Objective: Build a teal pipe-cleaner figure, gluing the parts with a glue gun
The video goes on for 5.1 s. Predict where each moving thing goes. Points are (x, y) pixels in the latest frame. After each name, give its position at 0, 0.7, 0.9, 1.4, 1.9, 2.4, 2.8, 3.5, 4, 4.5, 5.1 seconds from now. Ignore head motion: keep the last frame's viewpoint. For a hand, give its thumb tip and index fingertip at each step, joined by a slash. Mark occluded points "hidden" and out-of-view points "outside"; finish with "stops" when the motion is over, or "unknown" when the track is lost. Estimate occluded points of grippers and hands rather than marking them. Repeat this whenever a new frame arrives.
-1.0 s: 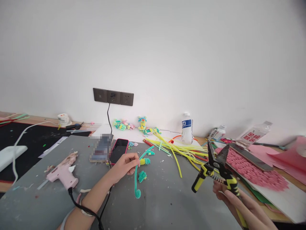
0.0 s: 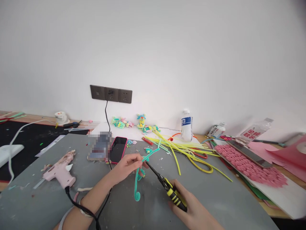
teal pipe cleaner with curled end: (138, 171) (141, 178) (144, 178) (141, 175) (149, 172) (147, 149) (145, 150) (144, 149) (145, 152) (147, 148) (149, 149)
black and yellow wire cutters: (167, 185) (165, 188) (165, 187) (167, 183) (179, 156) (175, 158) stops
left hand: (144, 161)/(139, 169) (149, 163)/(142, 171) (149, 162)/(145, 171) (148, 159)/(144, 167) (146, 156)/(143, 159) (142, 152)/(136, 155) (139, 149)/(137, 152) (138, 152)/(136, 152) (139, 155)/(138, 157) (140, 159)/(139, 161) (139, 152)/(137, 156)
right hand: (170, 202)/(165, 195) (165, 202)/(163, 202) (163, 199)/(163, 201) (162, 190)/(162, 195) (180, 163)/(182, 156) (179, 152)/(179, 150) (175, 173)/(174, 178) (143, 147)/(144, 150) (146, 149)/(145, 150) stops

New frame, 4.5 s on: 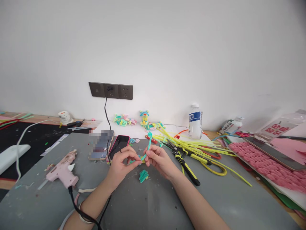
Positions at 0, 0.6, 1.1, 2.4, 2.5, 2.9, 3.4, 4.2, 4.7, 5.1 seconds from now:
left hand: (141, 160)/(140, 162) (139, 154)/(138, 156) (140, 155)/(137, 160) (140, 155)/(138, 161) (142, 157)/(140, 163) (140, 154)/(140, 161) (141, 155)/(137, 161) (141, 156)/(140, 160) (140, 155)/(135, 161) (141, 162)/(138, 167)
right hand: (146, 151)/(145, 154) (147, 151)/(146, 152) (144, 153)/(145, 154) (145, 153)/(145, 155) (145, 153)/(146, 156) (146, 151)/(146, 153) (144, 153)/(144, 156) (148, 150)/(148, 152) (144, 156)/(149, 160) (143, 155)/(147, 159)

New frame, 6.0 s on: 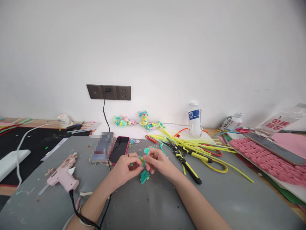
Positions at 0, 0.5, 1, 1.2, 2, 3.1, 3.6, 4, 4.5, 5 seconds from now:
teal pipe cleaner with curled end: (145, 155) (146, 153) (145, 159) (146, 155) (145, 158) (140, 154) (138, 156) (139, 155) (139, 155) (144, 150)
left hand: (142, 166)/(141, 171) (139, 155)/(137, 160) (142, 168)/(136, 173) (141, 159)/(137, 164) (139, 162)/(136, 167) (137, 152)/(135, 158) (140, 156)/(139, 160) (139, 156)/(138, 158) (141, 156)/(140, 155) (137, 153)/(136, 152)
right hand: (142, 155)/(148, 161) (144, 153)/(149, 158) (141, 162)/(146, 166) (143, 154)/(147, 160) (140, 161)/(145, 165) (144, 153)/(147, 157) (143, 154)/(149, 160) (146, 149)/(151, 157) (145, 151)/(147, 155) (150, 148)/(152, 151)

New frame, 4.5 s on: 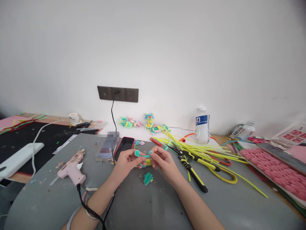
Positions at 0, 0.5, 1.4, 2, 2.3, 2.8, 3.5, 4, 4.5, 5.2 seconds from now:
teal pipe cleaner with curled end: (144, 156) (149, 152) (154, 141) (153, 142) (154, 149) (158, 163) stops
teal and yellow figure body: (145, 162) (145, 162) (144, 151) (143, 151) (135, 144) (139, 148) (140, 152) (139, 152) (142, 151) (142, 151)
long yellow pipe cleaner: hidden hidden hidden hidden hidden hidden hidden (175, 136) (166, 156) (170, 153)
left hand: (146, 157)/(145, 156) (142, 154)/(141, 153) (142, 156)/(140, 150) (142, 155)/(139, 150) (135, 147)/(130, 139) (138, 152)/(133, 152) (136, 152)/(134, 155) (137, 152)/(137, 151) (147, 163)/(150, 159) (145, 161)/(148, 165)
right hand: (151, 152)/(152, 157) (156, 150)/(157, 153) (158, 146)/(159, 149) (156, 147)/(158, 150) (159, 150)/(160, 154) (181, 149)/(184, 153) (174, 137)/(175, 135) (176, 135)/(173, 137) (159, 157)/(157, 160) (182, 171)/(182, 168)

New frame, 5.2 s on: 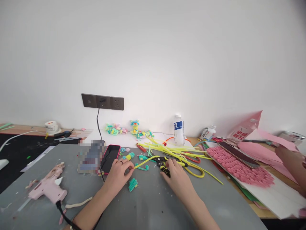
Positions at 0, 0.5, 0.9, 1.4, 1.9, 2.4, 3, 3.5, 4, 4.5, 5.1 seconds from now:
black and yellow wire cutters: (164, 167) (181, 171) (196, 175) (178, 172) (181, 173) (181, 173) (181, 173) (178, 176) (172, 176) (165, 177) (157, 194)
long yellow pipe cleaner: (153, 158) (152, 158) (149, 151) (148, 154) (149, 150) hidden hidden hidden hidden hidden hidden
short yellow pipe-cleaner piece: hidden hidden hidden hidden hidden hidden (141, 162) (136, 160) (136, 158) (136, 158) (137, 163)
left hand: (131, 167)/(133, 171) (131, 165)/(129, 170) (132, 164)/(130, 170) (131, 159)/(130, 164) (130, 158)/(131, 150) (128, 159)/(129, 149) (131, 164)/(133, 165) (129, 162)/(128, 166) (129, 162)/(128, 165) (128, 161)/(126, 165) (129, 170)/(125, 177)
right hand: (163, 173)/(164, 170) (184, 176)/(189, 179) (198, 183)/(206, 187) (170, 173)/(170, 172) (157, 150)/(156, 153) (160, 144)/(163, 149) (151, 162)/(150, 162) (184, 187)/(187, 192) unknown

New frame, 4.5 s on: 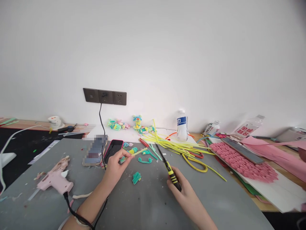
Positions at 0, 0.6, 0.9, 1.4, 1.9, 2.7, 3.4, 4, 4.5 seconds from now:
black and yellow wire cutters: (170, 171) (162, 188) (160, 189) (160, 189) (161, 189) (168, 185) (158, 185) (158, 185) (169, 182)
short yellow pipe-cleaner piece: (139, 152) (141, 157) (142, 162) (143, 163) (141, 164) (140, 159) (141, 162) (140, 163) (139, 160)
left hand: (131, 155)/(129, 159) (133, 164)/(129, 170) (134, 167)/(130, 174) (134, 169)/(130, 175) (134, 168)/(130, 174) (134, 164)/(131, 171) (135, 164)/(134, 168) (136, 165)/(134, 169) (135, 162)/(134, 166)
right hand: (168, 179)/(167, 170) (161, 200)/(159, 187) (160, 203)/(157, 200) (159, 200)/(157, 201) (159, 199)/(158, 200) (162, 193)/(161, 197) (158, 194)/(157, 198) (157, 197)/(160, 202) (166, 189)/(166, 195)

